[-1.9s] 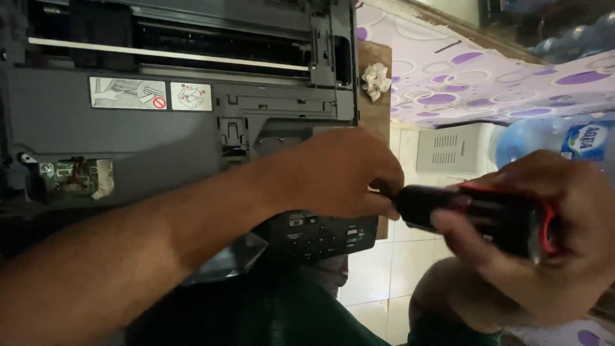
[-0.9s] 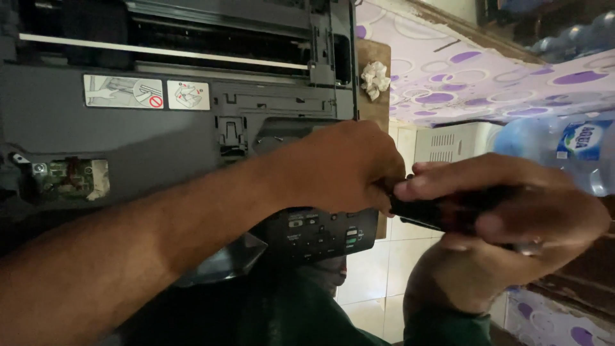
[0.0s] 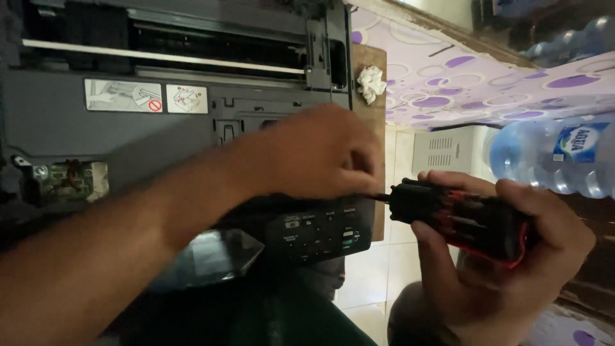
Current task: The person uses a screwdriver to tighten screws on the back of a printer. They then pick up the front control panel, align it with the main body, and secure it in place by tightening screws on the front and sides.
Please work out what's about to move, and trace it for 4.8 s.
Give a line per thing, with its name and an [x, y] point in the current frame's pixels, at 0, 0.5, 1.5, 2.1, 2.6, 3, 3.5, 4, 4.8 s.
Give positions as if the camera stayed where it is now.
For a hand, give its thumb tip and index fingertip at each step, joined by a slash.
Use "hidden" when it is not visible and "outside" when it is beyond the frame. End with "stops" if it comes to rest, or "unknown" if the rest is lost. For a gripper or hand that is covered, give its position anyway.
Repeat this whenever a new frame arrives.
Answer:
black and red multi-bit screwdriver: [456, 218] [472, 199] [448, 217] [370, 177] [355, 185] [357, 177] [347, 174] [351, 188] [344, 185]
left hand: [377, 187]/[376, 190] [266, 123]/[258, 139] [242, 155]/[230, 167] [236, 185]/[260, 164] [246, 197]/[250, 192] [227, 189]/[224, 188] [233, 194]/[236, 191] [232, 193]/[232, 189] [228, 192]/[249, 178]
right hand: [410, 222]/[512, 192] [440, 207]/[535, 161] [395, 225]/[560, 179] [334, 208]/[401, 106] [283, 222]/[349, 135] [263, 225]/[324, 117] [257, 210]/[315, 109] [258, 219]/[318, 121] [255, 217]/[310, 121]

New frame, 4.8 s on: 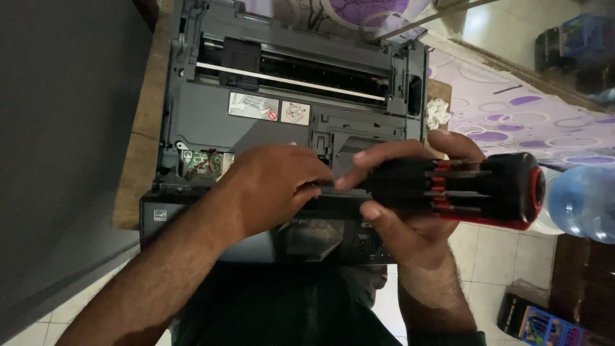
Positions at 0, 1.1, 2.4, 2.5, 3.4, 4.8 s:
black and red multi-bit screwdriver: [450, 188] [400, 173] [401, 142] [403, 138] [384, 128] [379, 172]
left hand: [316, 192]/[333, 183] [306, 193]/[303, 213] [308, 190]/[318, 204] [306, 192]/[320, 202] [306, 196]/[307, 202] [324, 201]/[319, 199]
right hand: [368, 206]/[433, 141] [337, 202]/[380, 136] [338, 179]/[382, 110] [339, 174]/[384, 108] [322, 170]/[363, 102] [361, 211]/[448, 101]

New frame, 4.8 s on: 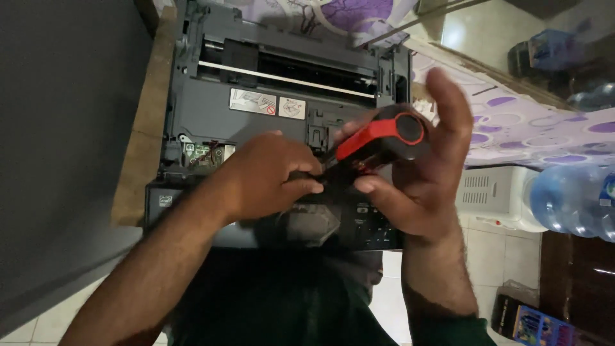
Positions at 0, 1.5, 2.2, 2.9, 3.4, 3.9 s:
black and red multi-bit screwdriver: [375, 144] [382, 182] [388, 193] [366, 173] [378, 172] [379, 171]
left hand: [322, 188]/[317, 187] [332, 205]/[337, 188] [313, 200]/[316, 184] [312, 189]/[314, 189] [325, 193]/[325, 183] [317, 193]/[325, 178]
right hand: [360, 183]/[431, 78] [346, 230]/[371, 137] [346, 246]/[355, 147] [340, 224]/[347, 158] [339, 229]/[337, 157] [348, 227]/[340, 148]

